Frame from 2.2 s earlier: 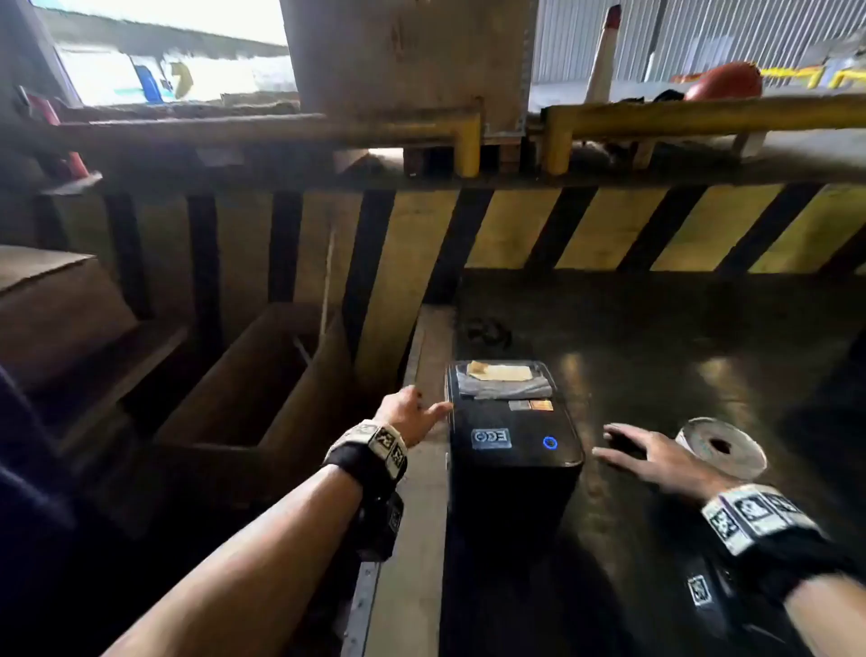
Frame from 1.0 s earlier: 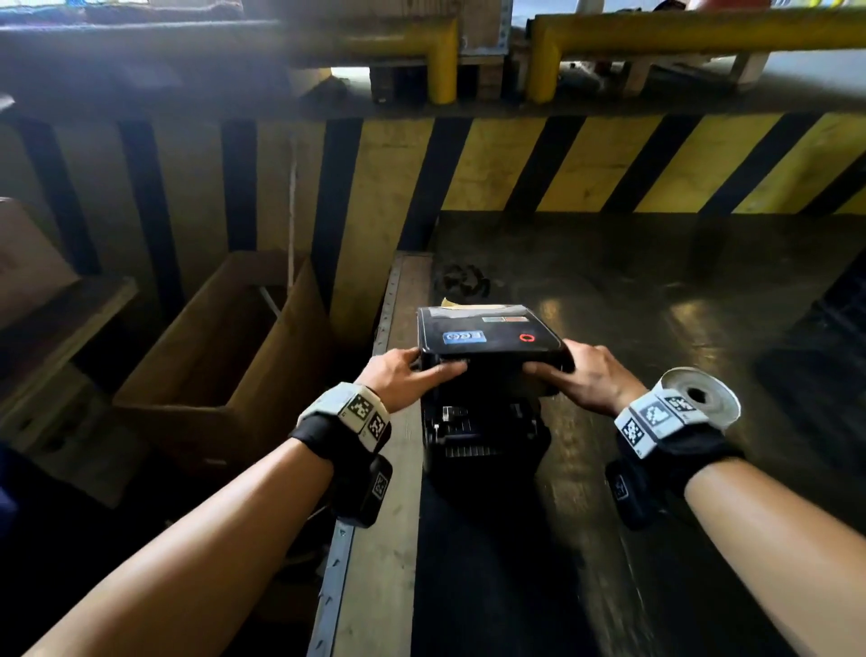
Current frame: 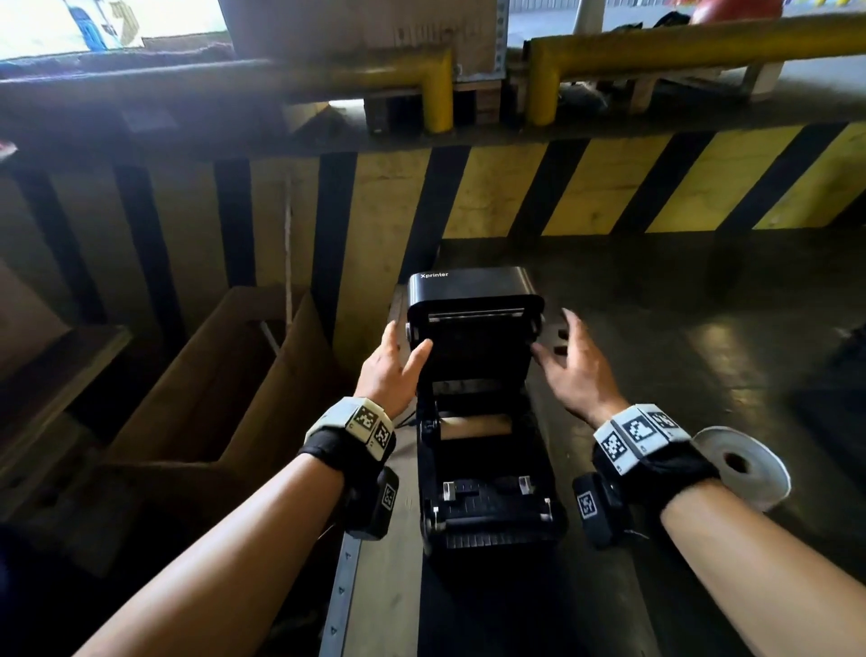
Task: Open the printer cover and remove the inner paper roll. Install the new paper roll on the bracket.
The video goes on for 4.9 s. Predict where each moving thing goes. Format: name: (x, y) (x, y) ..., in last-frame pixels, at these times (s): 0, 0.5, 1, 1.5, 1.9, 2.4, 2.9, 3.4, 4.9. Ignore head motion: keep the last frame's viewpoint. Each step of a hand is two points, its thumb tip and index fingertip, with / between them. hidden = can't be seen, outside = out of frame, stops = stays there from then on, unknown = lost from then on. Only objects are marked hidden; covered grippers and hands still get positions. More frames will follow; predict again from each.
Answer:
empty brown cardboard core: (475, 425) (475, 427) (516, 435) (684, 531) (712, 578) (724, 579) (718, 603) (647, 610) (692, 652)
black roll spindle with flange: (517, 424) (516, 426) (562, 432) (744, 544) (762, 580) (775, 572) (756, 585) (795, 576) hidden
black removable spindle end flange: hidden (438, 428) (465, 431) (613, 506) (645, 570) (601, 625) hidden hidden hidden
left hand: (428, 342)/(397, 320) (446, 438)/(437, 412) (469, 437)/(471, 424) (625, 546)/(628, 502) (659, 602)/(650, 564) (600, 651)/(585, 590) (689, 634)/(642, 555) (618, 625)/(593, 588) (696, 479)/(679, 452)
right hand: (532, 351)/(559, 314) (499, 458)/(510, 404) (578, 439)/(563, 413) (743, 541)/(717, 518) (751, 563)/(739, 553) (773, 554)/(751, 539) (752, 575)/(725, 556) (820, 571)/(800, 550) (731, 456)/(739, 422)

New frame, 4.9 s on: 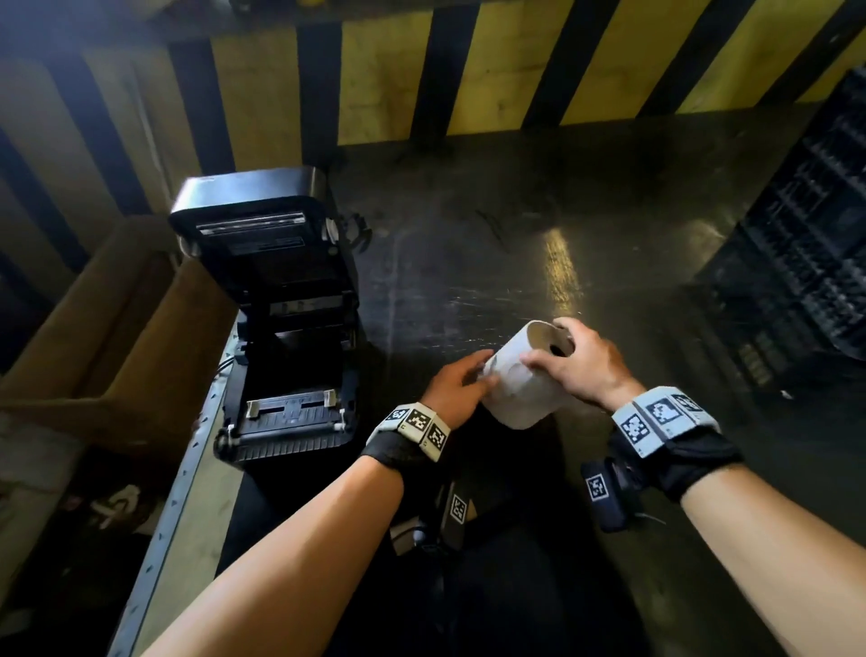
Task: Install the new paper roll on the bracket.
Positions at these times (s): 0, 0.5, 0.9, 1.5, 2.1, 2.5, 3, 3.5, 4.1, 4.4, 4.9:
white label paper roll: (526, 375) (533, 363) (501, 366) (496, 387) (470, 415) (469, 416) (469, 422) (461, 421) (398, 370) (325, 381) (276, 392)
black roll spindle with flange: hidden hidden (541, 502) (541, 502) (541, 502) (541, 502) (534, 487) (572, 493) (596, 389) (541, 380) (500, 401)
small white piece of tape: hidden (550, 344) (524, 349) (520, 367) (574, 444) (578, 445) stops
left hand: (496, 381)/(494, 355) (519, 353)/(495, 308) (494, 345)/(470, 307) (499, 363)/(469, 327) (467, 393)/(443, 366) (468, 399)/(445, 368) (472, 414)/(443, 368) (463, 403)/(440, 372) (373, 358)/(373, 299) (277, 386)/(318, 300) (197, 402)/(288, 299)
right hand: (513, 356)/(549, 322) (574, 325)/(540, 330) (543, 338)/(542, 316) (532, 366)/(535, 367) (574, 437)/(575, 435) (582, 440)/(598, 435) (536, 484)/(551, 476) (585, 489)/(591, 471) (645, 379)/(653, 373) (593, 389)/(621, 357) (546, 409)/(583, 372)

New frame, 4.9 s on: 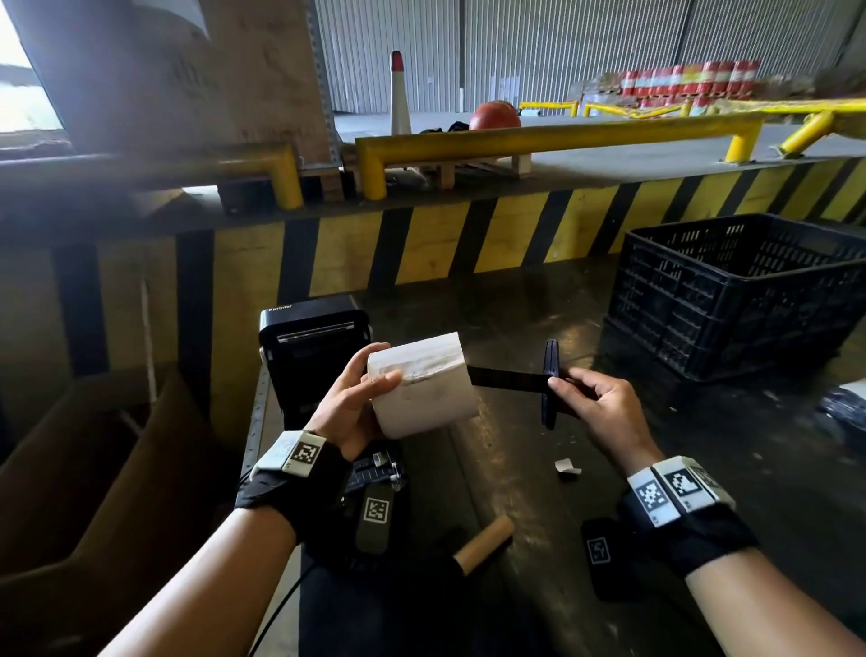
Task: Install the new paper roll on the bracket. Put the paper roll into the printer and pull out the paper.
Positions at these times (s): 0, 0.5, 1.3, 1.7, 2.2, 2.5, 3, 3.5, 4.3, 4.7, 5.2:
white label paper roll: (422, 385) (444, 393) (500, 430) (523, 462) (527, 476) (529, 482) (540, 487) (537, 494) (513, 478) (467, 430) (425, 427)
black roll spindle with flange: (532, 382) (497, 384) (535, 395) (548, 423) (550, 434) (552, 438) (563, 442) (560, 448) (540, 437) (509, 420) (467, 396)
black removable spindle end flange: hidden hidden hidden (425, 523) (427, 562) (436, 550) (429, 555) (429, 552) (430, 464) (406, 415) (370, 422)
left hand: (403, 377)/(402, 347) (427, 389)/(419, 355) (484, 431)/(466, 400) (441, 527)/(426, 504) (443, 569)/(421, 546) (455, 556)/(436, 527) (436, 569)/(433, 536) (435, 566)/(428, 535) (422, 486)/(420, 478) (398, 430)/(401, 414) (352, 433)/(361, 406)
right hand: (555, 383)/(564, 367) (503, 383)/(498, 370) (515, 401)/(500, 402) (535, 429)/(516, 443) (539, 441)/(523, 454) (542, 445)/(526, 457) (552, 450)/(536, 464) (550, 457)/(537, 468) (530, 441)/(515, 455) (497, 401)/(475, 405) (456, 397)/(439, 404)

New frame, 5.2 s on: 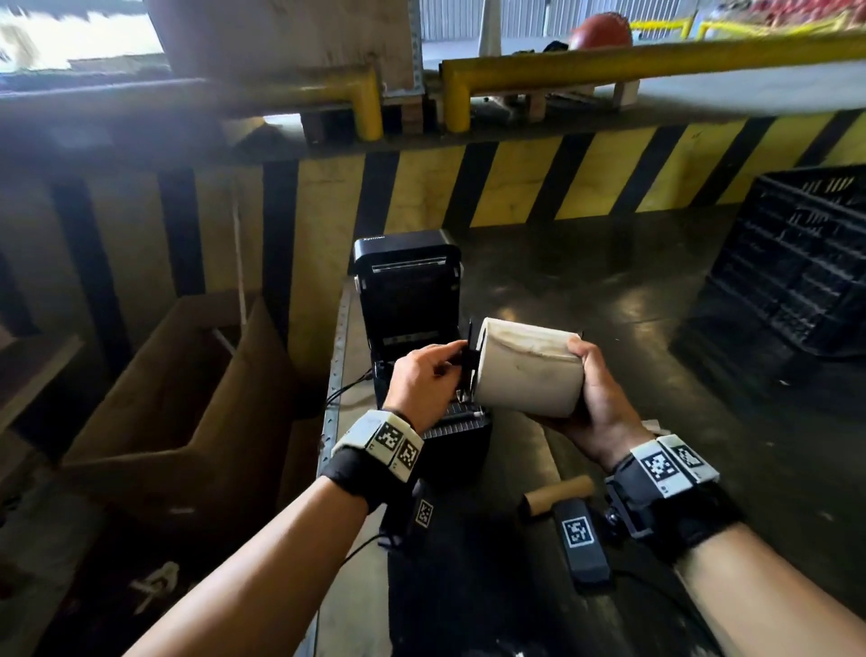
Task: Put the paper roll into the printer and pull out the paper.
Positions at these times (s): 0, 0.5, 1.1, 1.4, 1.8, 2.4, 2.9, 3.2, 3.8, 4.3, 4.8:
white label paper roll: (529, 367) (487, 343) (482, 331) (476, 329) (479, 328) (480, 326) (438, 322) (416, 313) (418, 340) (423, 356) (423, 360)
black roll spindle with flange: (576, 341) (535, 308) (525, 299) (523, 296) (525, 296) (523, 290) (484, 312) (457, 304) (454, 333) (457, 347) (458, 350)
black removable spindle end flange: (470, 356) (435, 340) (425, 329) (426, 325) (426, 323) (428, 322) (388, 328) (369, 320) (380, 340) (386, 356) (387, 360)
left hand: (452, 365)/(460, 340) (429, 337)/(433, 325) (422, 320)/(422, 321) (425, 317)/(423, 313) (422, 332)/(423, 312) (427, 331)/(429, 308) (412, 312)/(416, 307) (390, 311)/(394, 303) (403, 338)/(384, 318) (406, 359)/(384, 333) (407, 365)/(384, 338)
right hand: (566, 340)/(546, 345) (510, 311)/(496, 315) (503, 300)/(490, 306) (500, 300)/(489, 304) (508, 303)/(486, 305) (507, 299)/(484, 300) (476, 277)/(464, 288) (450, 288)/(450, 295) (454, 344)/(451, 337) (457, 359)/(453, 352) (463, 358)/(456, 349)

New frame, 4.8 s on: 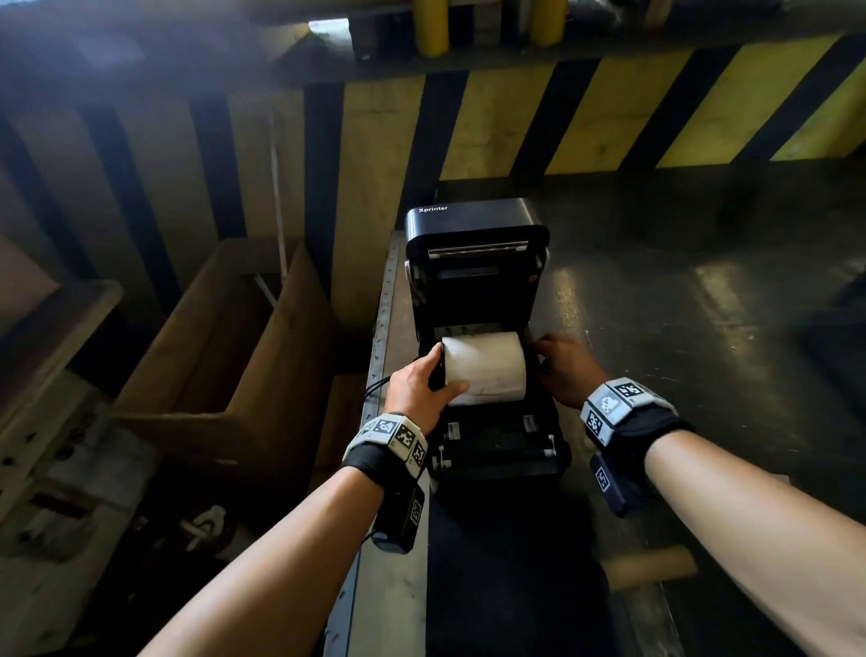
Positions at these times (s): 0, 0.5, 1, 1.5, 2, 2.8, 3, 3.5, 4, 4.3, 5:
white label paper roll: (484, 368) (483, 368) (485, 369) (485, 373) (486, 374) (486, 375) (485, 374) (486, 376) (488, 387) (489, 390) (490, 380)
left hand: (465, 380)/(437, 338) (461, 377)/(440, 372) (460, 393)/(451, 394) (461, 413)/(450, 414) (466, 413)/(454, 413) (476, 440)/(478, 426) (480, 435)/(477, 433) (488, 442)/(484, 441) (477, 475)/(479, 456) (472, 460)/(471, 455) (463, 409)/(455, 399)
right hand: (535, 370)/(526, 354) (509, 370)/(532, 388) (519, 388)/(529, 393) (520, 405)/(523, 404) (520, 407)/(522, 402) (521, 410)/(523, 404) (521, 411)/(524, 406) (531, 451)/(527, 441) (537, 470)/(531, 464) (542, 466)/(535, 462) (511, 428)/(519, 427)

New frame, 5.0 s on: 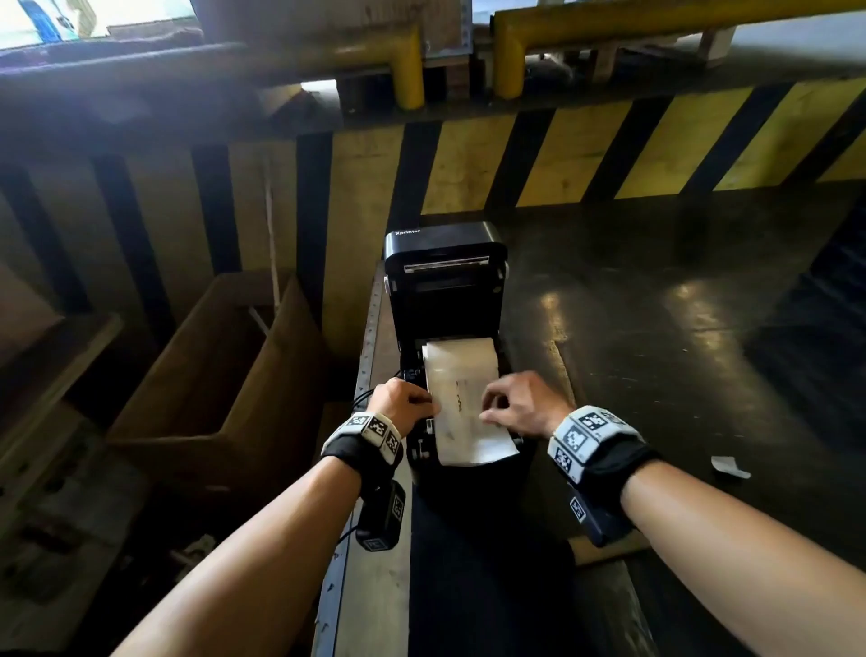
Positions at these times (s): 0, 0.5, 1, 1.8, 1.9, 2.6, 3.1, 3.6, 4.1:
left hand: (439, 406)/(432, 399) (441, 413)/(431, 415) (448, 421)/(423, 410) (445, 412)/(418, 405) (439, 407)/(413, 399) (434, 410)/(427, 411) (423, 409)/(424, 404) (450, 468)/(450, 458) (443, 467)/(444, 465)
right hand: (481, 418)/(489, 418) (455, 433)/(442, 432) (447, 433)/(475, 444) (467, 450)/(443, 444) (468, 452)/(440, 445) (494, 403)/(497, 405) (493, 403)/(509, 412) (501, 462)/(502, 457) (498, 472)/(496, 467)

